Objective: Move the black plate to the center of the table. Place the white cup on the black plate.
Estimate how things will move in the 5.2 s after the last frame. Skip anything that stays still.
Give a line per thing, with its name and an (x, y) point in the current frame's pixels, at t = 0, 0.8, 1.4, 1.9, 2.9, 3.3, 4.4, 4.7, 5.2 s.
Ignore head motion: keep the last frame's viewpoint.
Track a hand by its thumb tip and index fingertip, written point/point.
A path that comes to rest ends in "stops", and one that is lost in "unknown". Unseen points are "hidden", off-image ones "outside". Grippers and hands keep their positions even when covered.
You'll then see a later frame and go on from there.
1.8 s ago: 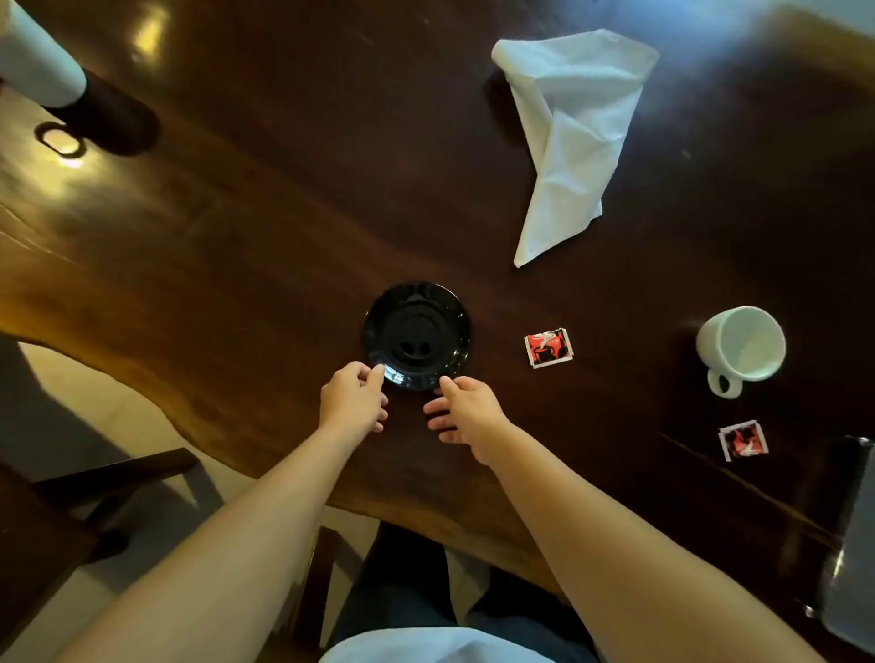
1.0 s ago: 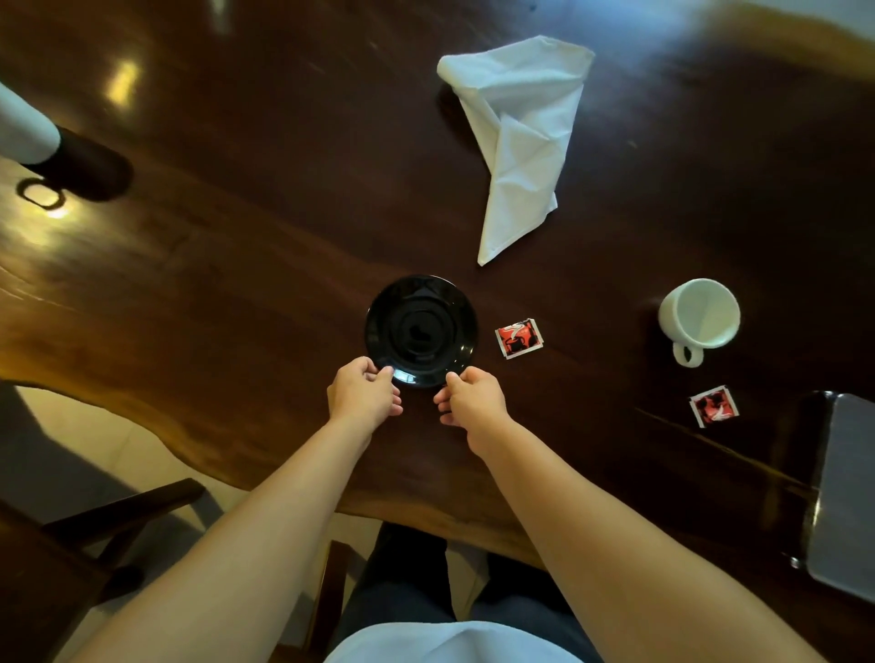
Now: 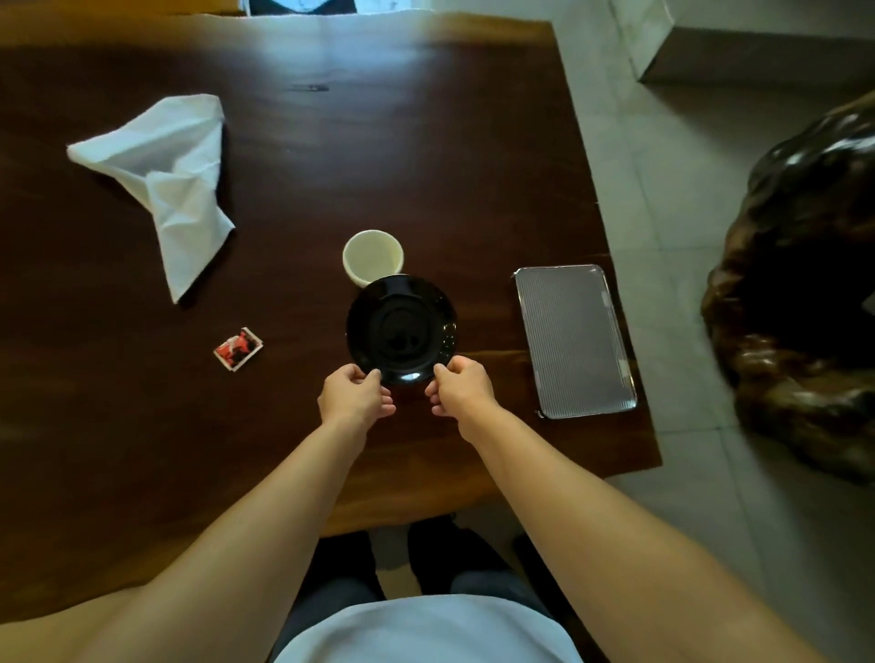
black plate: (401, 328) (456, 350) (471, 366) (472, 365) (478, 356) stops
left hand: (373, 369)/(377, 377) (433, 382)/(433, 389) (451, 393)/(455, 400) (457, 390)/(461, 396) (460, 381)/(455, 385) (454, 370)/(451, 374) (359, 316)/(348, 320) (363, 315)/(352, 316) (352, 299)/(345, 301)
right hand: (440, 365)/(433, 370) (494, 381)/(488, 388) (507, 392)/(501, 402) (509, 390)/(505, 400) (512, 382)/(504, 390) (514, 377)/(509, 388) (425, 317)/(424, 302) (427, 313)/(435, 295) (412, 294)/(421, 280)

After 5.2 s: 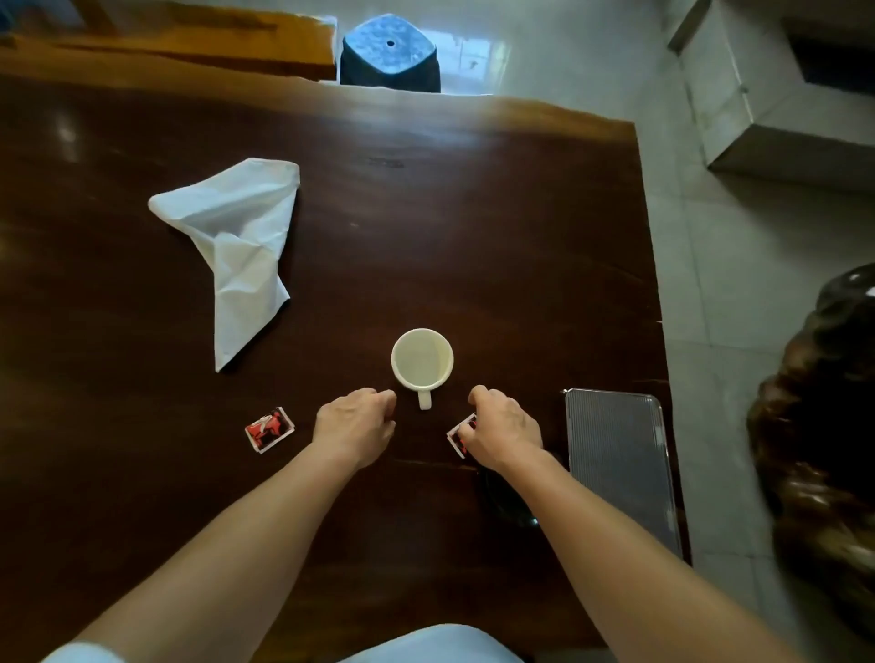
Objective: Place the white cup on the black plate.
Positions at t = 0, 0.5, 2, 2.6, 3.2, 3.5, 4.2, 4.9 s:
white cup: (422, 360) (422, 360) (437, 389) (528, 465) (554, 494) (548, 517) (542, 500) (534, 483)
left hand: (397, 413)/(389, 411) (389, 393)/(375, 391) (429, 424)/(419, 370) (534, 514)/(511, 443) (562, 549)/(540, 472) (557, 565)/(536, 494) (547, 543)/(529, 470) (541, 522)/(524, 454)
right hand: (461, 419)/(471, 400) (450, 402)/(467, 371) (446, 428)/(460, 382) (529, 501)/(546, 453) (555, 533)/(566, 475) (546, 553)/(562, 497) (538, 538)/(552, 478) (538, 516)/(549, 462)

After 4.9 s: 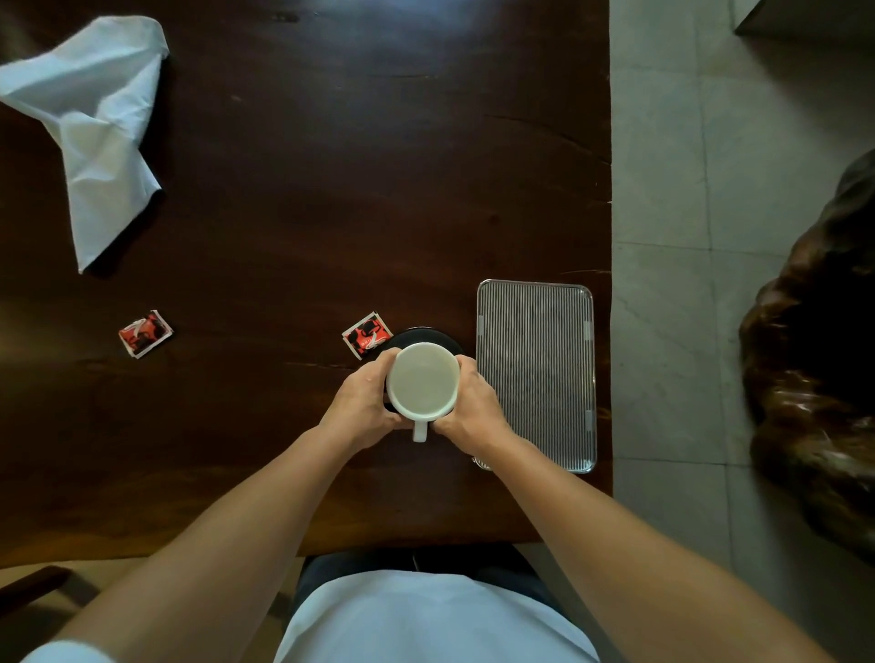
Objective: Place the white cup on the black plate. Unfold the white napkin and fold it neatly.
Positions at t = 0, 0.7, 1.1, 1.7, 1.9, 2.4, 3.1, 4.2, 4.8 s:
white cloth napkin: (96, 126) (96, 126) (96, 126) (96, 126) (96, 126) (96, 126) (96, 126) (87, 117) (6, 108)
left hand: (425, 420)/(412, 351) (422, 420)/(405, 352) (420, 421)/(405, 352) (379, 414)/(374, 364) (359, 407)/(353, 376) (226, 398)/(226, 390) (14, 306)/(28, 305) (66, 250)/(72, 247) outside
right hand: (428, 416)/(448, 361) (428, 415)/(447, 362) (426, 417)/(447, 361) (465, 420)/(470, 367) (471, 381)/(473, 367) (334, 362)/(346, 377) (134, 301)/(131, 298) (90, 242)/(103, 239) outside

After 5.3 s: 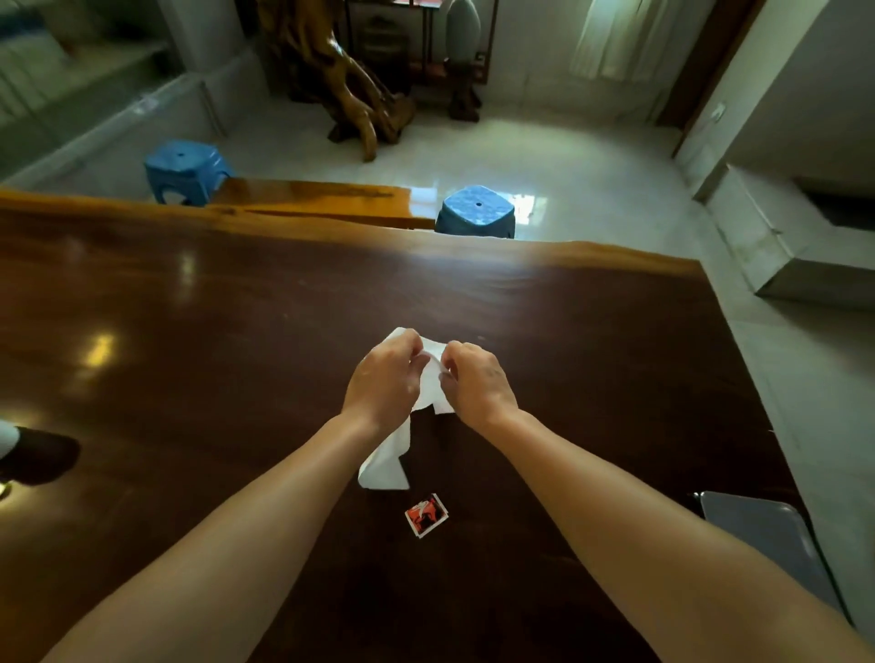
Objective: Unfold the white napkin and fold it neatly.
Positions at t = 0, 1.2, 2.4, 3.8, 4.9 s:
white cloth napkin: (414, 390) (468, 406) (515, 368) (483, 484) (481, 477)
left hand: (423, 352)/(415, 360) (397, 316)/(379, 321) (383, 333)/(385, 336) (371, 451)/(371, 455) (392, 433)/(371, 428)
right hand: (449, 370)/(448, 370) (654, 399)/(637, 404) (735, 357)/(708, 345) (582, 428)/(580, 430) (557, 413)/(567, 399)

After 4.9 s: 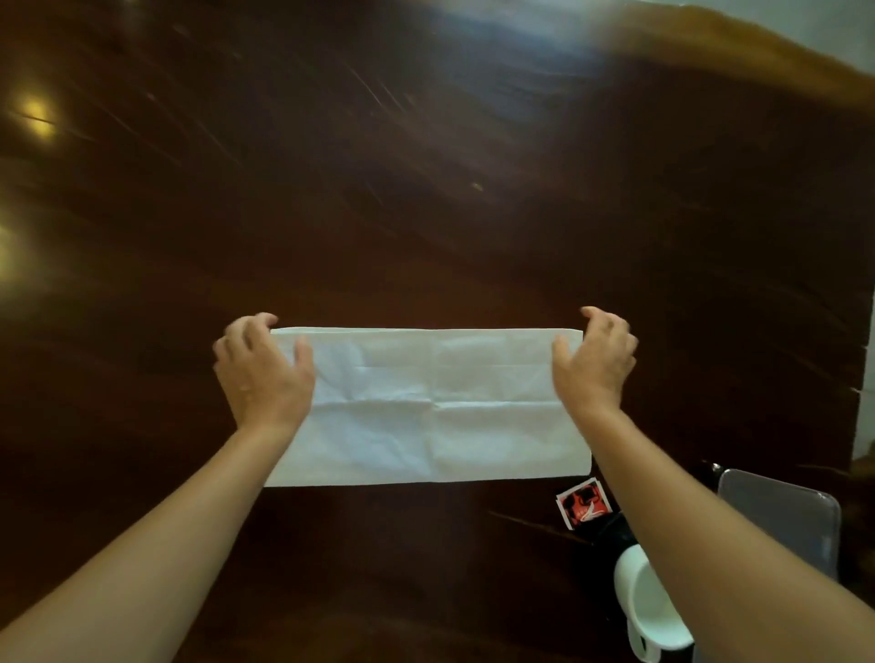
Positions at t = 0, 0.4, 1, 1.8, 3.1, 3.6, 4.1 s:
white cloth napkin: (432, 405) (423, 405) (424, 404) (424, 407) (387, 422) (319, 418) (317, 427)
left hand: (301, 339)/(270, 325) (366, 400)/(354, 354) (348, 402)/(347, 357) (392, 465)/(377, 410) (429, 537)/(416, 478) unknown
right hand: (563, 335)/(585, 314) (362, 395)/(359, 354) (513, 396)/(527, 353) (556, 418)/(600, 391) (464, 405)/(455, 423) (280, 439)/(282, 466) (349, 475)/(346, 475)

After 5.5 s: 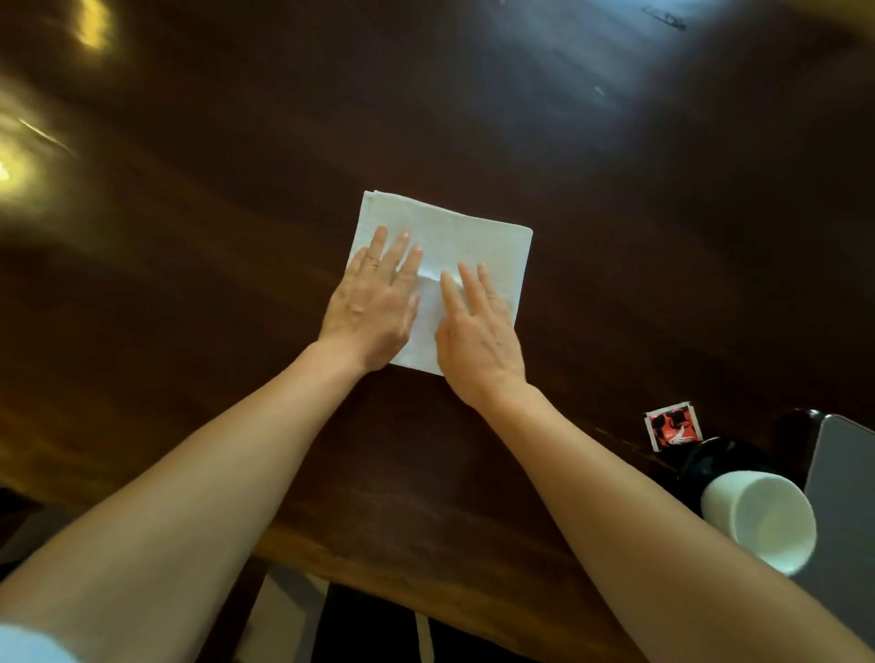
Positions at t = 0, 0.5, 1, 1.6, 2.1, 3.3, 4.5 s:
white cloth napkin: (436, 283) (434, 275) (437, 275) (436, 282) (445, 311) (434, 320) (430, 325)
left hand: (416, 295)/(412, 248) (416, 280)/(402, 226) (421, 235)/(408, 179) (394, 214)/(404, 208) (370, 260)/(391, 254) (417, 334)/(408, 276) (397, 319)/(372, 262)
right hand: (445, 317)/(449, 271) (472, 282)/(507, 238) (457, 249)/(488, 205) (530, 241)/(520, 215) (549, 268)/(527, 261) (390, 326)/(418, 272) (469, 320)/(497, 274)

